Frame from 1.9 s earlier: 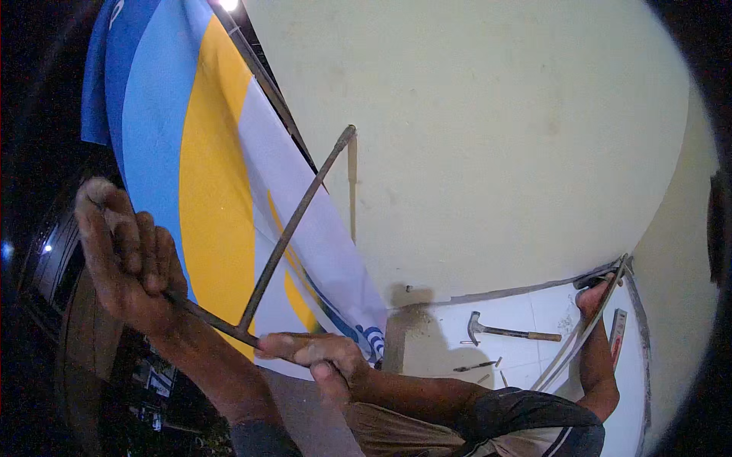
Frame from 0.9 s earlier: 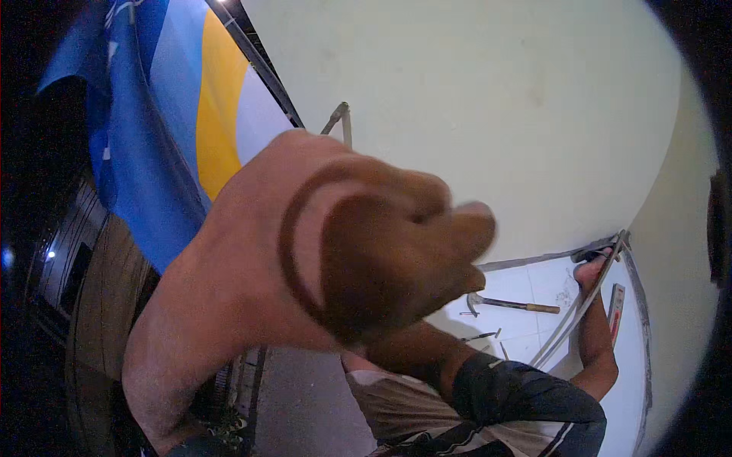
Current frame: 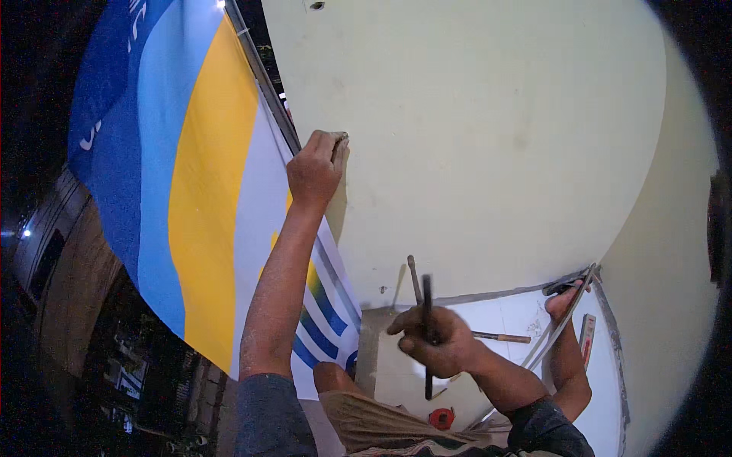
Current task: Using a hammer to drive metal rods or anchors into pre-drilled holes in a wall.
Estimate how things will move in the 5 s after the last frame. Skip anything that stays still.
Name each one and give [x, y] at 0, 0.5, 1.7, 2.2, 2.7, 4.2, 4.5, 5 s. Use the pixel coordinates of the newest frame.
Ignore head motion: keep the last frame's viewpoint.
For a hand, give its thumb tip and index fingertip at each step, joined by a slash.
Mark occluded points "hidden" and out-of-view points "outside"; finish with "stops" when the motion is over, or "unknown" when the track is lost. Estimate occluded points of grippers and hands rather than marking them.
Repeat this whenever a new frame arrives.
T-handle socket wrench: [420, 299] [361, 207] [294, 206] [306, 191] [312, 199] [452, 376] stops
left hand: [347, 143]/[338, 137] [354, 170]/[369, 159] [279, 238]/[298, 205] [344, 329]/[353, 277] [360, 207]/[349, 178] [338, 149]/[320, 147] [341, 150]/[325, 152] [346, 151]/[325, 148]
right hand: [400, 341]/[392, 329] [446, 233]/[431, 200] [262, 271]/[296, 215] [234, 262]/[228, 225] [301, 263]/[306, 260] [464, 346]/[470, 344] stops

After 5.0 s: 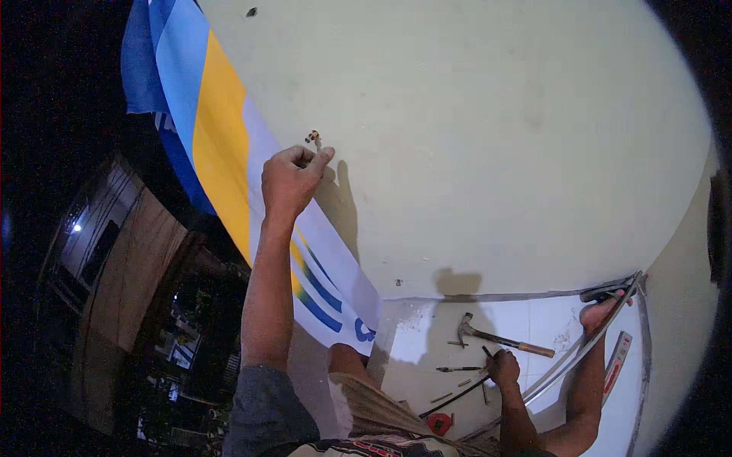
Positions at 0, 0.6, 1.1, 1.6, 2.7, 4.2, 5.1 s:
left hand: [329, 155]/[311, 152] [320, 136]/[311, 140] [325, 134]/[308, 144] [321, 132]/[304, 149] [326, 130]/[315, 146] [396, 320]/[399, 324] [419, 336]/[424, 336]
right hand: [488, 361]/[497, 359] [492, 360]/[503, 357] [488, 349]/[497, 345] [477, 358]/[487, 353] [474, 364]/[480, 361] [345, 149]/[334, 132] [323, 150]/[310, 147]

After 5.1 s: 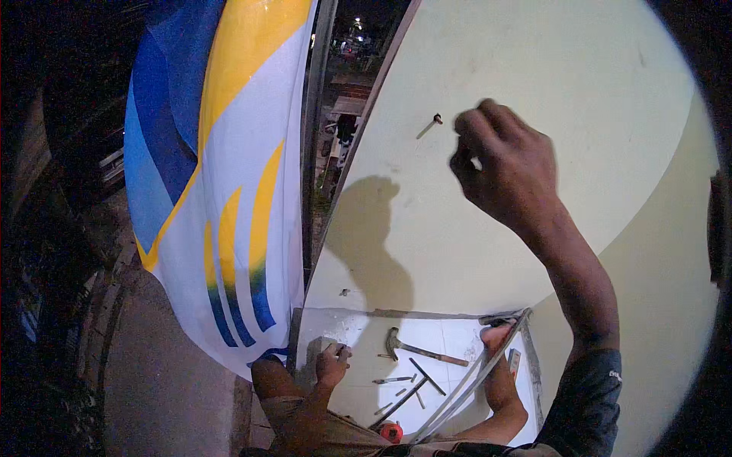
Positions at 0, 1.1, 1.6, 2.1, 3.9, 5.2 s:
brass anchor bolt: hidden [382, 354] [382, 354] [386, 352] [403, 372] [426, 379]
left hand: [345, 349]/[346, 349] [367, 387]/[360, 383] [352, 390]/[344, 383] [364, 388]/[361, 380] [395, 390]/[392, 388] [392, 394]/[391, 392]
right hand: [470, 148]/[470, 139] [408, 388]/[409, 386] [399, 364]/[398, 357] [389, 362]/[394, 357] [404, 380]/[398, 370] [397, 389]/[389, 387]

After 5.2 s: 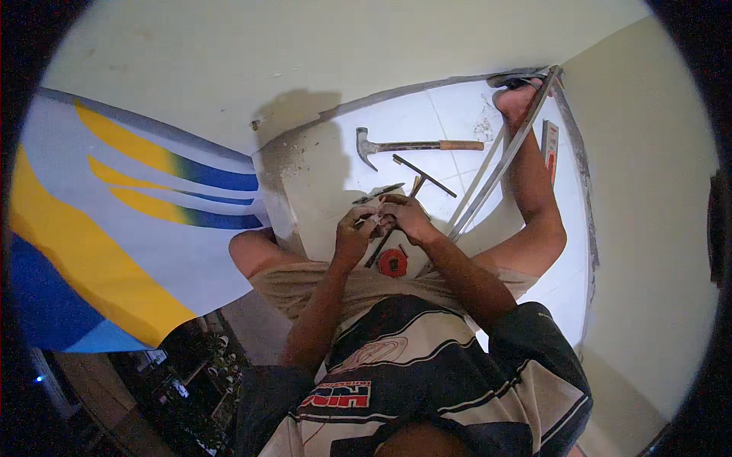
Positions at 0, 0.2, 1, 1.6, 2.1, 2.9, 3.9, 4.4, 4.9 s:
brass anchor bolt: hidden hidden [376, 209] [374, 208] [375, 205] [343, 211] [327, 218] [317, 220] [311, 225]
left hand: [373, 218]/[373, 214] [367, 212]/[367, 207] [363, 215]/[364, 211] [367, 207]/[370, 204] [370, 206]/[373, 203] [335, 214]/[337, 208] [311, 227]/[303, 217] [305, 230]/[293, 221] [295, 238]/[281, 227]
right hand: [383, 206]/[379, 204] [387, 189]/[385, 184] [379, 215]/[372, 203] [378, 207]/[376, 200] [381, 211]/[381, 203] [354, 213]/[347, 203] [343, 226]/[334, 214] [333, 228]/[323, 215] [335, 230]/[321, 223]

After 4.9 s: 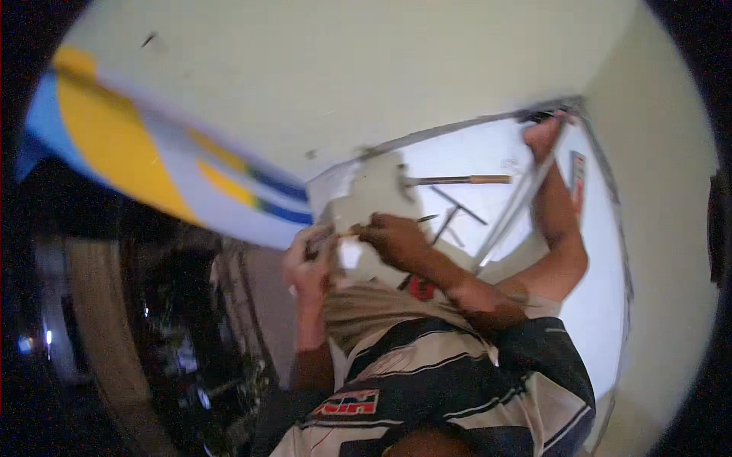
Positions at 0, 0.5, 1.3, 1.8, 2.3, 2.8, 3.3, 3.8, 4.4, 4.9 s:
brass anchor bolt: [348, 234] [358, 246] [362, 235] [354, 233] [357, 233] [355, 230] [354, 232] [335, 227] [323, 230] [327, 230]
small metal nut: hidden hidden [352, 225] [343, 221] [344, 227] [343, 224] [342, 229] [324, 223] [312, 226] [315, 226]
left hand: [331, 239]/[321, 229] [340, 228]/[334, 222] [344, 228]/[341, 220] [335, 226]/[334, 219] [343, 229]/[339, 219] [336, 227]/[336, 218] [337, 230]/[329, 212] [315, 222]/[305, 208] [302, 228]/[298, 213] [310, 234]/[301, 219]
right hand: [368, 241]/[356, 234] [365, 250]/[360, 250] [368, 251]/[364, 244] [363, 251]/[361, 245] [367, 248]/[365, 238] [370, 244]/[368, 232] [368, 243]/[364, 231] [348, 241]/[342, 229] [336, 243]/[333, 232] [340, 242]/[334, 230]

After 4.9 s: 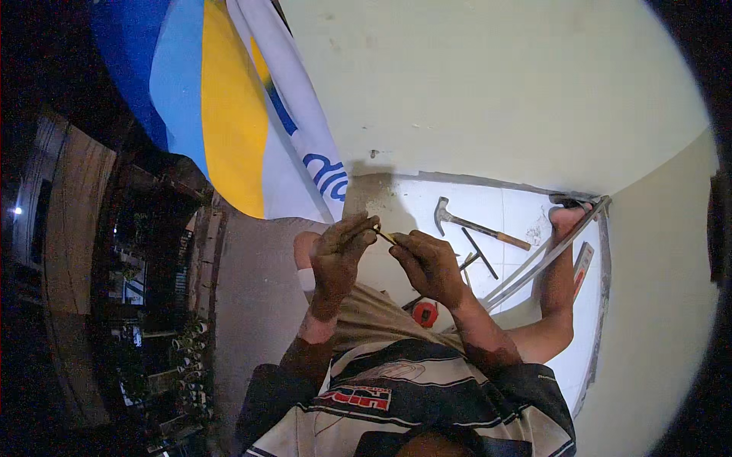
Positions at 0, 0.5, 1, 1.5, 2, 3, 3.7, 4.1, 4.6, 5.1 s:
claw hammer: [476, 226] [476, 226] [476, 226] [476, 226] [476, 226] [476, 226] [479, 225] [477, 225] [489, 206] hidden
brass anchor bolt: [387, 236] [386, 228] [391, 201] [387, 192] [391, 180] [416, 80] hidden hidden hidden hidden
small metal nut: [376, 228] [375, 223] [372, 197] [367, 188] hidden hidden hidden hidden hidden hidden
left hand: [368, 235]/[364, 216] [368, 228]/[360, 205] [367, 206]/[358, 182] [361, 196]/[349, 172] [371, 180]/[372, 161] [392, 54]/[401, 46] unknown
right hand: [395, 253]/[393, 239] [402, 242]/[396, 223] [419, 196]/[402, 195] [412, 189]/[402, 212] [412, 174]/[396, 211] [448, 73]/[422, 120] [480, 219]/[486, 223] [478, 230]/[487, 227] [487, 222]/[494, 223] unknown

